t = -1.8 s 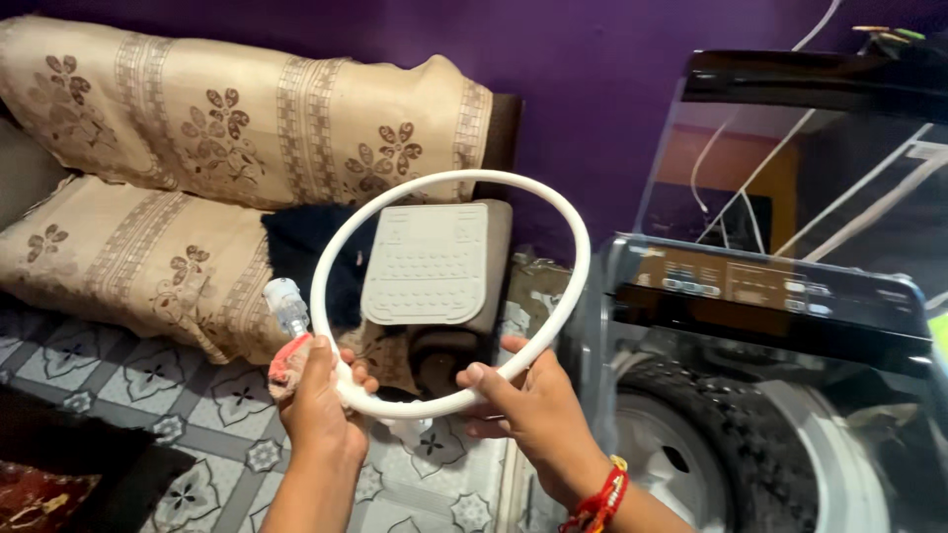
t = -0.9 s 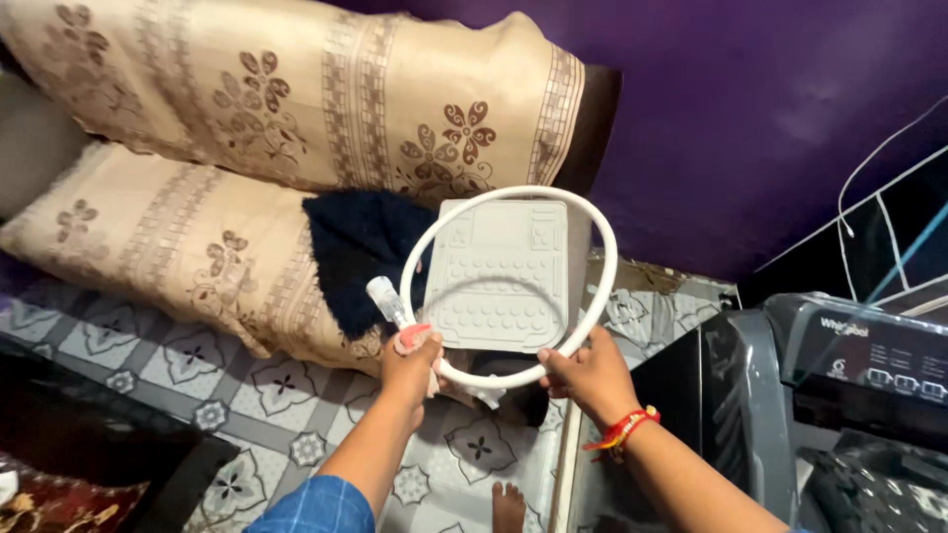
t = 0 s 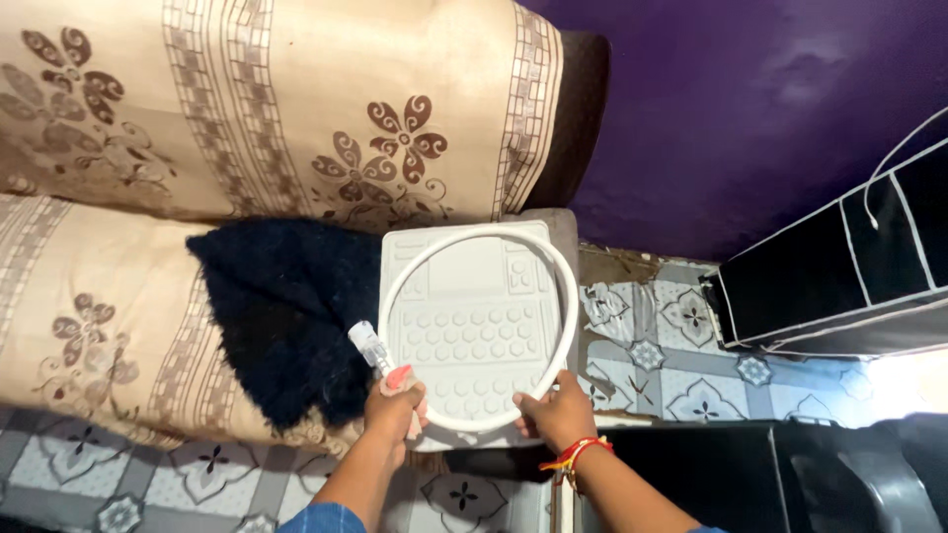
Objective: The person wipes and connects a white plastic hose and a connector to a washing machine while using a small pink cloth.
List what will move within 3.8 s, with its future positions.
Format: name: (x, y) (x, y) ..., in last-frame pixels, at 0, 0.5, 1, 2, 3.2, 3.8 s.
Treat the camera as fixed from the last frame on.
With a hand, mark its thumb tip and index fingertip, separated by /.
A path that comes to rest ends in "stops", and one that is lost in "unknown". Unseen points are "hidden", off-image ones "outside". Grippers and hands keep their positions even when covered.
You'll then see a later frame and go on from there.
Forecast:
small pink cloth: (397, 382) (400, 375) (423, 406) outside outside outside
left hand: (423, 385)/(416, 378) (419, 386)/(421, 381) (439, 402)/(428, 382) outside outside outside
right hand: (516, 395)/(538, 384) (503, 391)/(529, 392) (507, 406)/(508, 411) outside outside outside

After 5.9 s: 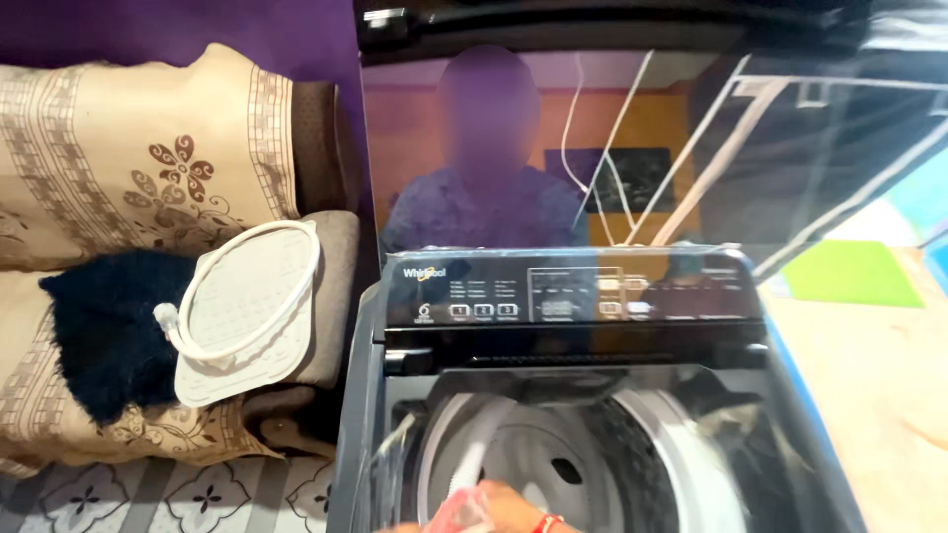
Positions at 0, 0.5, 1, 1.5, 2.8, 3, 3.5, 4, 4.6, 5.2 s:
grey corrugated drain hose: (474, 452) (525, 505) outside hidden hidden hidden hidden hidden hidden outside
right hand: (459, 506)/(454, 498) outside outside unknown

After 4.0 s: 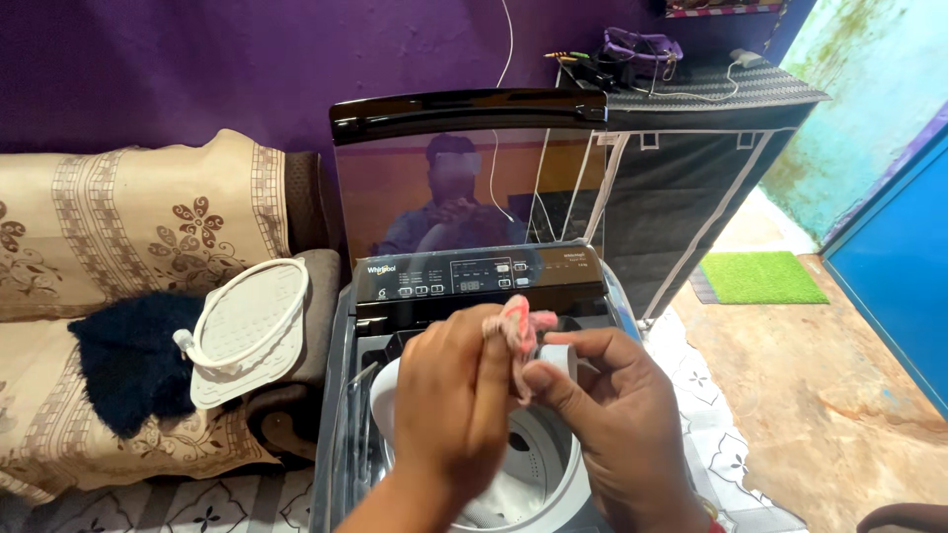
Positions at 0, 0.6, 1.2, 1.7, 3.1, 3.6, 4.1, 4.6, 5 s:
small pink cloth: (517, 338) (524, 351) (488, 359) (480, 346) (477, 378) (516, 365) (524, 351) (520, 345) (515, 374)
grey corrugated drain hose: (481, 366) (483, 376) (506, 367) (501, 372) (510, 387) (548, 359) (540, 378) (532, 378) (545, 370)
left hand: (501, 338)/(526, 320) (511, 383)/(516, 326) (486, 387)/(487, 328) (480, 363)/(494, 331) (500, 428)/(480, 346) (528, 430)/(521, 346) (507, 370)/(517, 335) (505, 363)/(520, 349) (508, 407)/(510, 360)
right hand: (543, 370)/(548, 346) (556, 365)/(557, 339) (571, 360)/(569, 340) (571, 359)/(568, 340) (606, 361)/(600, 333) (571, 364)/(551, 350) (557, 388)/(546, 359) (567, 387)/(555, 355) (576, 375)/(550, 359)

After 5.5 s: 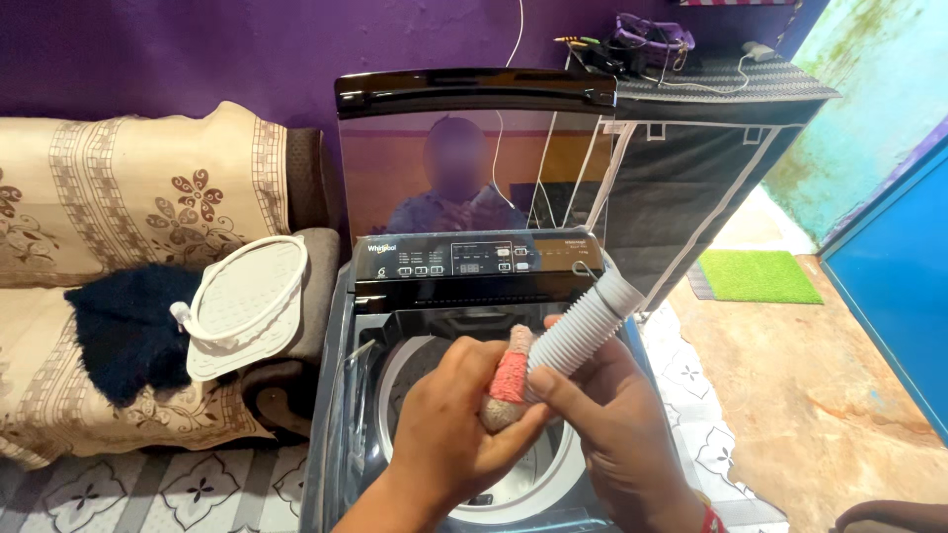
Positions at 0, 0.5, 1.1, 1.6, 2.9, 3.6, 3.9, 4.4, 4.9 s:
small pink cloth: (508, 379) (508, 408) (525, 417) (560, 428) (530, 422) (546, 437) (541, 443) (523, 347) (496, 392)
grey corrugated drain hose: (545, 363) (535, 385) (564, 394) (573, 382) (563, 386) (570, 393) (574, 396) (567, 326) (533, 377)
left hand: (550, 413)/(515, 356) (539, 434)/(539, 432) (569, 467)/(563, 439) (601, 436)/(547, 342) (556, 451)/(533, 380) (563, 457)/(540, 359) (548, 507)/(566, 450) (541, 387)/(525, 335) (497, 398)/(497, 372)
right hand: (553, 368)/(552, 328) (555, 376)/(544, 326) (602, 334)/(597, 303) (600, 326)/(603, 304) (590, 322)/(599, 320) (609, 320)/(605, 325) (623, 313)/(610, 322) (565, 338)/(547, 323) (564, 357)/(551, 349)

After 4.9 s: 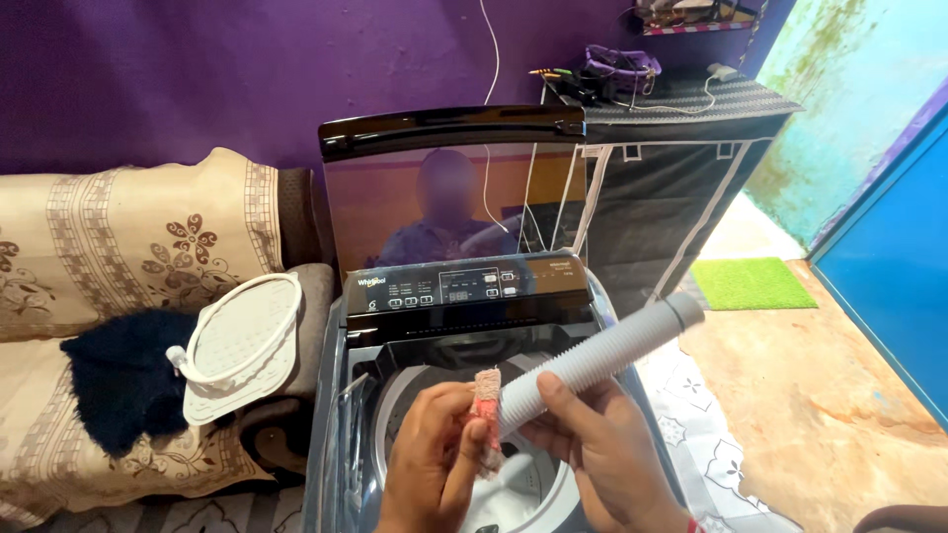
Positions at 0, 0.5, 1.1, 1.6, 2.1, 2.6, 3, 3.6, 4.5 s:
small pink cloth: (486, 417) (490, 394) (494, 397) (515, 386) (530, 387) (516, 391) (464, 427) (445, 430) (511, 376)
grey corrugated drain hose: (521, 400) (525, 391) (534, 388) (543, 376) (548, 379) (556, 382) (512, 406) (498, 398) (541, 377)
left hand: (488, 423)/(486, 397) (481, 398)/(482, 381) (497, 423)/(493, 395) (506, 423)/(512, 403) (525, 431)/(524, 419) (505, 403)/(503, 383) (459, 394)/(472, 399) (439, 417)/(439, 401) (525, 448)/(535, 425)
right hand: (550, 378)/(539, 371) (579, 369)/(564, 359) (588, 366)/(567, 359) (581, 360)/(559, 355) (575, 367)/(556, 359) (551, 385)/(532, 368) (558, 383)/(548, 363) (580, 368)/(569, 354) (565, 367)/(548, 361)

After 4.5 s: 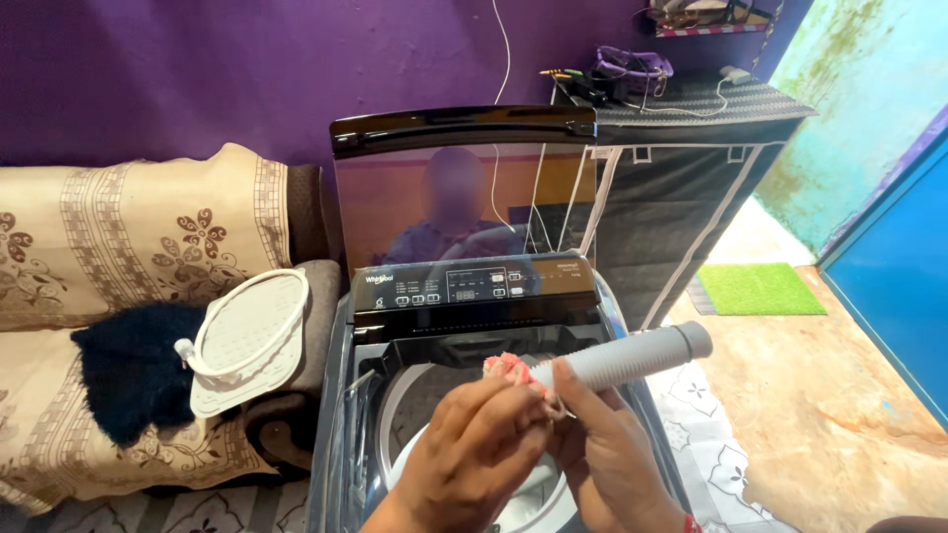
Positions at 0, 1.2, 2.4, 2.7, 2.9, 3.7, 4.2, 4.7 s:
small pink cloth: (515, 376) (506, 399) (526, 377) (461, 415) (510, 373) (524, 373) (526, 361) (480, 380)
grey corrugated drain hose: (545, 378) (536, 390) (547, 394) (512, 399) (529, 398) (544, 385) (538, 387) (510, 402)
left hand: (529, 448)/(539, 425) (510, 441)/(524, 431) (508, 399)/(509, 383) (465, 401)/(470, 389) (494, 390)/(495, 376) (511, 407)/(513, 393) (508, 386)/(514, 374) (466, 389)/(476, 388)
right hand: (569, 368)/(552, 361) (575, 374)/(559, 369) (584, 368)/(568, 355) (590, 369)/(582, 348) (562, 385)/(553, 358) (577, 370)/(570, 351) stops

